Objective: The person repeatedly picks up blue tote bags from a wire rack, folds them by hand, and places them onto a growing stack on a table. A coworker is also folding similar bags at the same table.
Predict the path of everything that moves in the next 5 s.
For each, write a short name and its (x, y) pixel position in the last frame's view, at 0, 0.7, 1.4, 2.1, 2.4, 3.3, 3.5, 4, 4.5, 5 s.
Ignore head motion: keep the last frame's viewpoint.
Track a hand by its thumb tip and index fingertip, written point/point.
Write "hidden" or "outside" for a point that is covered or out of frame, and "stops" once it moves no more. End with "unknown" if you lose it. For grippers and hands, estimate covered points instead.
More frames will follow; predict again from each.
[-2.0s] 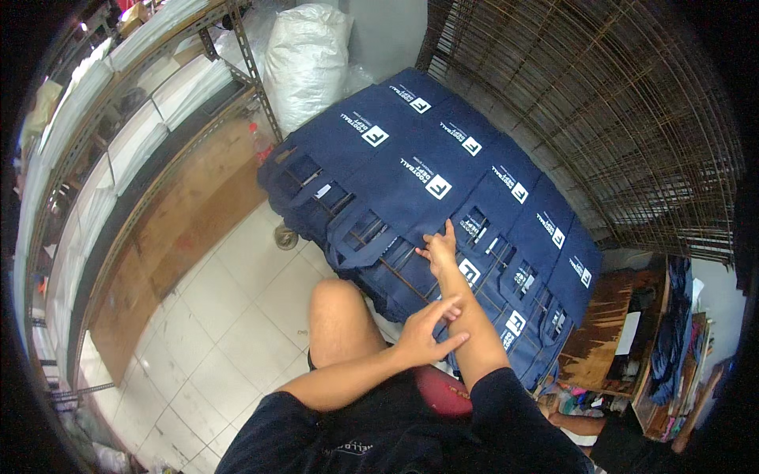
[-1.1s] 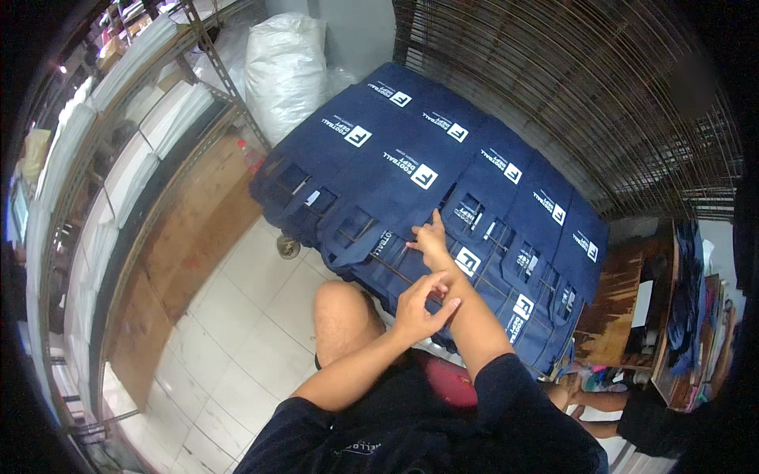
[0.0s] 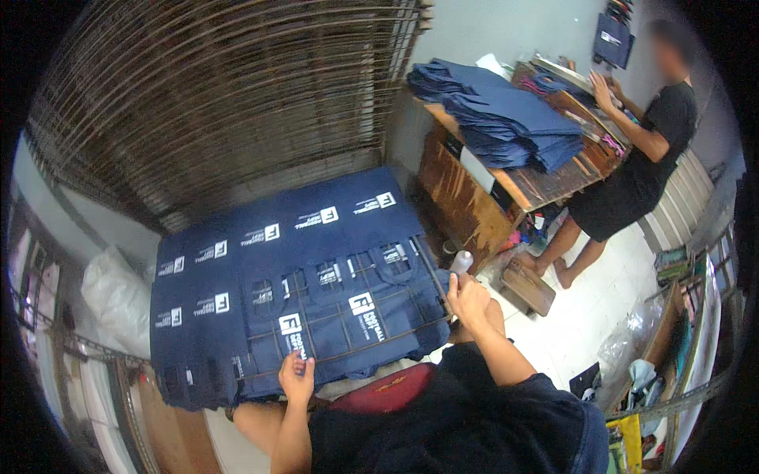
navy tote bag with white logo: hidden (535, 109) (517, 115) (462, 279) (305, 286) (274, 303) stops
left hand: (311, 361)/(300, 353) (395, 394)/(385, 383) (421, 363)/(410, 351) (413, 315)/(410, 320) (283, 330)/(272, 315) (252, 339)/(241, 335) (248, 341)/(240, 337) stops
right hand: (455, 278)/(462, 284) (569, 139)/(571, 135) (562, 126)/(560, 128) (524, 266)/(493, 208) (372, 281)/(357, 233) (323, 314)/(327, 291) (321, 318)/(324, 295) (320, 320)/(323, 296) stops

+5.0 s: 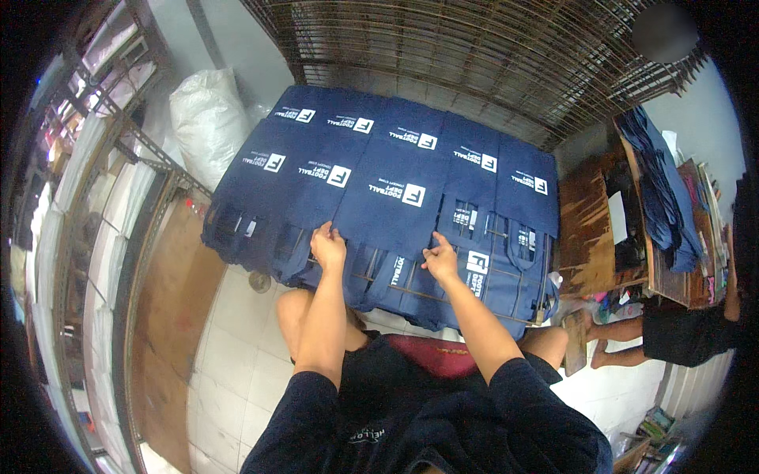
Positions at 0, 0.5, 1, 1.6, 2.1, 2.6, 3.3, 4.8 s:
left hand: (334, 231)/(329, 222) (333, 233)/(328, 224) (331, 235)/(324, 226) (327, 235)/(317, 226) (411, 315)/(408, 301) (445, 377)/(430, 371) (453, 380)/(434, 372) (451, 380)/(439, 368)
right hand: (424, 251)/(435, 233) (423, 253)/(433, 235) (420, 255)/(429, 237) (426, 255)/(437, 236) (535, 313)/(545, 299) (528, 315)/(537, 303) stops

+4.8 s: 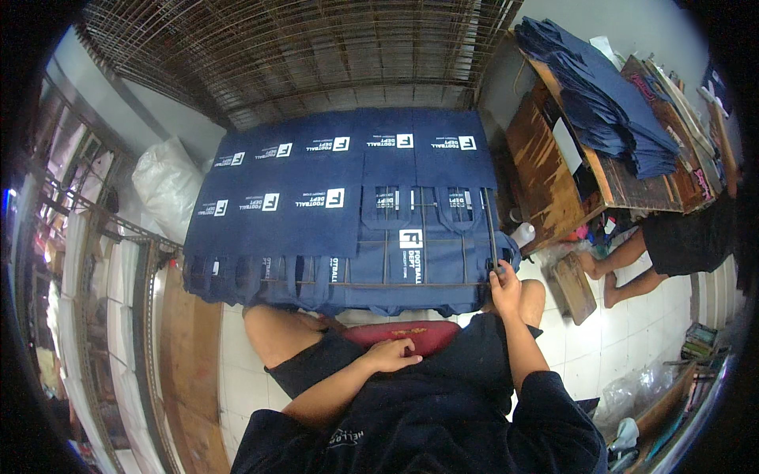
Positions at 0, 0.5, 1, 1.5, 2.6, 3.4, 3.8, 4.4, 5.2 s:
left hand: (421, 360)/(411, 351) (421, 360)/(412, 349) (418, 360)/(412, 348) outside outside (410, 358)/(393, 354) (422, 354)/(404, 354) (431, 351)/(414, 348) (429, 352)/(412, 351)

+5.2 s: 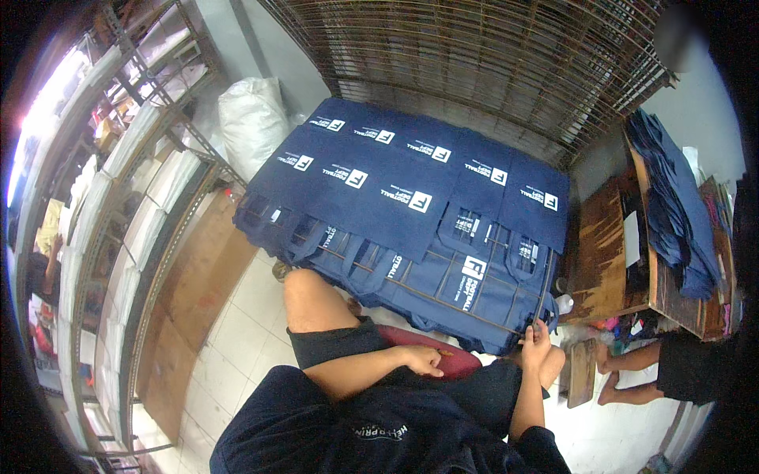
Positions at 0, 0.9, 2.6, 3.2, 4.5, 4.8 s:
navy tote bag with white logo: hidden hidden hidden hidden (691, 254) (679, 345)
left hand: (442, 376)/(426, 369) (437, 371)/(422, 369) (444, 370)/(427, 370) (443, 364)/(428, 365) (481, 353)/(474, 359) (545, 327)/(570, 364)
right hand: (529, 328)/(536, 320) (536, 327)/(542, 322) (537, 330)/(544, 324) (534, 328)/(541, 321) (693, 301)/(692, 295) (686, 370)/(707, 343)

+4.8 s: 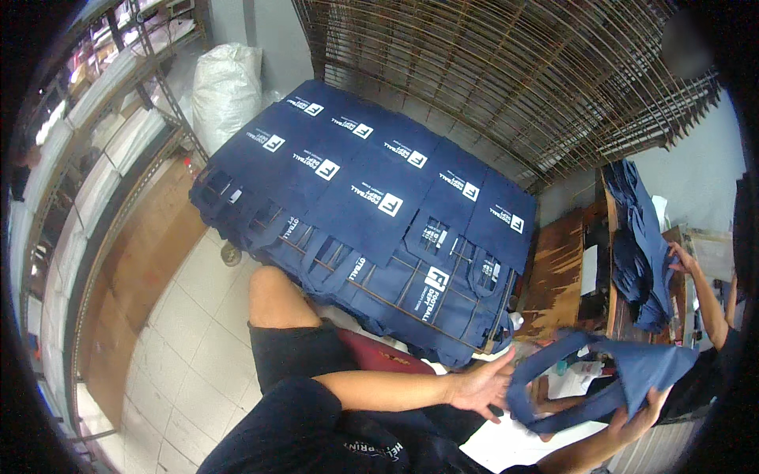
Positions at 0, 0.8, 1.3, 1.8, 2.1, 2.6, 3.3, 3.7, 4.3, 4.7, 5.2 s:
navy tote bag with white logo: (634, 373) (478, 211) (435, 241) (434, 247) stops
left hand: (509, 347)/(528, 382) (418, 248)/(410, 205) (389, 262)/(387, 234) (385, 263)/(382, 242) (381, 261)/(380, 243) (375, 260)/(376, 244) (371, 257)/(366, 236) (390, 390)/(379, 379) (395, 379)/(376, 372) stops
right hand: (643, 395)/(662, 374) (529, 266)/(534, 229) (457, 282)/(472, 265) (455, 288)/(470, 273) (453, 287)/(469, 274) (452, 289)/(466, 278) (453, 301)/(464, 290) (397, 373)/(402, 373) (406, 364)/(406, 365) stops

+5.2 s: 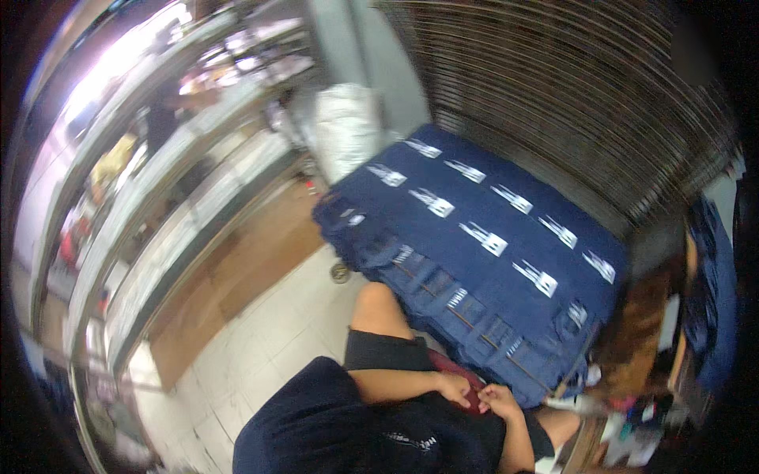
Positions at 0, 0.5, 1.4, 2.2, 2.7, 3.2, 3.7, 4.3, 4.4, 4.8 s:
left hand: (466, 407)/(452, 398) (457, 405)/(443, 397) (460, 407)/(448, 396) (462, 408)/(448, 398) (462, 407)/(448, 397) (402, 377)/(398, 355) (403, 366)/(403, 335) (407, 367)/(402, 340) (408, 366)/(404, 340) (414, 360)/(409, 339)
right hand: (479, 395)/(478, 397) (471, 391)/(471, 394) (473, 391)/(472, 395) (474, 391)/(473, 394) (473, 391)/(473, 395) (546, 390)/(547, 385) unknown

